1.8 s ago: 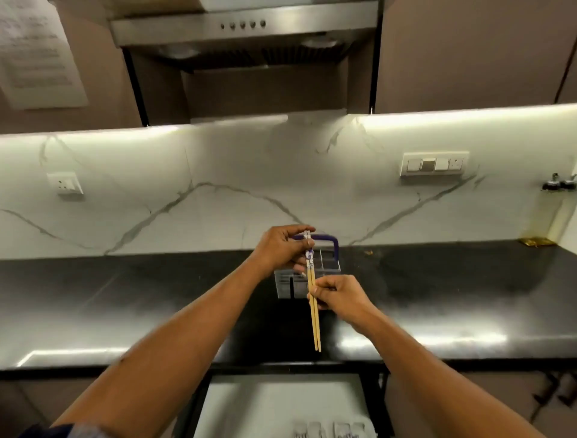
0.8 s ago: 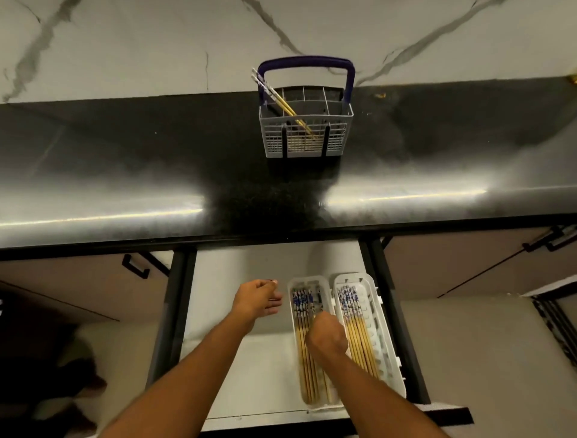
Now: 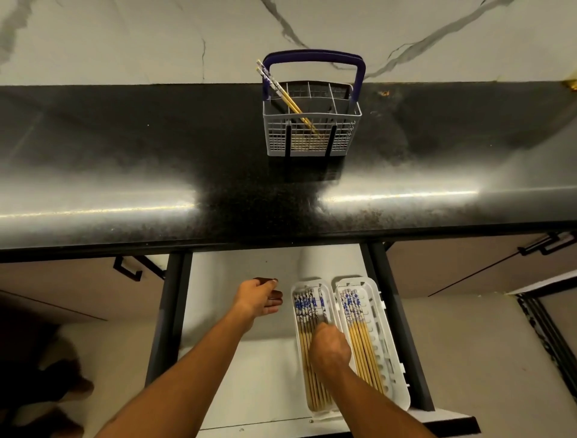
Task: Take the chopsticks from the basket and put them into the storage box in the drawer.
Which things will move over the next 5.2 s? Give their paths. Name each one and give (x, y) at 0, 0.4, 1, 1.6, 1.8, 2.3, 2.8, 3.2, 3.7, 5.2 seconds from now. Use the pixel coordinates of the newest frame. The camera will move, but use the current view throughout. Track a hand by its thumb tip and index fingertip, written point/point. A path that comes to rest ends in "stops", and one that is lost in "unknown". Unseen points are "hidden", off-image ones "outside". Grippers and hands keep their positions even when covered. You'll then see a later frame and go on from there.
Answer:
wooden chopstick pair with blue-white tops: (289, 101) (289, 101) (289, 101) (289, 101) (289, 101) (290, 97) (290, 98) (292, 96) (286, 19) (329, 259)
left hand: (275, 283)/(274, 287) (280, 270)/(281, 275) (277, 41)/(252, 30) (284, 5)/outside (273, 52)/(249, 43) (278, 81)/(270, 86) (267, 68)/(270, 73) (268, 63)/(271, 61) outside (332, 194)/(340, 182)
right hand: (321, 339)/(322, 332) (313, 319)/(313, 316) (320, 66)/(339, 63) (334, 11)/outside (335, 25)/outside (339, 62)/(355, 37) (330, 79)/(339, 61) (347, 80)/(354, 63) (354, 5)/outside (330, 253)/(329, 256)

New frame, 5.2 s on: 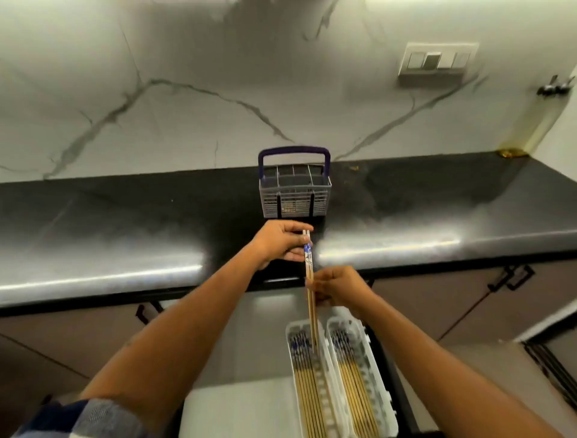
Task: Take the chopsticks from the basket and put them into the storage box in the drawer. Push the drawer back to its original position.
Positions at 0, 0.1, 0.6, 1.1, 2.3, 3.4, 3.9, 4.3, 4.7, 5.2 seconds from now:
wooden chopstick pair with blue-white tops: (310, 291) (312, 317) (319, 378) (316, 383) (316, 385) hidden hidden hidden hidden hidden
white drawer with dark frame: (279, 372) (279, 372) (279, 372) (279, 372) (279, 372) (282, 372) (287, 354) (284, 326) (280, 298) hidden
left hand: (306, 240)/(311, 232) (307, 271)/(312, 263) (289, 344)/(289, 345) (293, 351)/(294, 352) (292, 352)/(293, 351) outside outside/(244, 425) (243, 387)/(251, 366) (248, 310)/(234, 299) (249, 284)/(240, 269)
right hand: (308, 284)/(308, 286) (309, 313)/(309, 315) (318, 368)/(317, 366) (315, 368)/(314, 366) (312, 371)/(309, 368) outside/(432, 437) (423, 407)/(416, 399) (402, 351)/(396, 348) (381, 304)/(385, 283) (374, 280)/(373, 258)

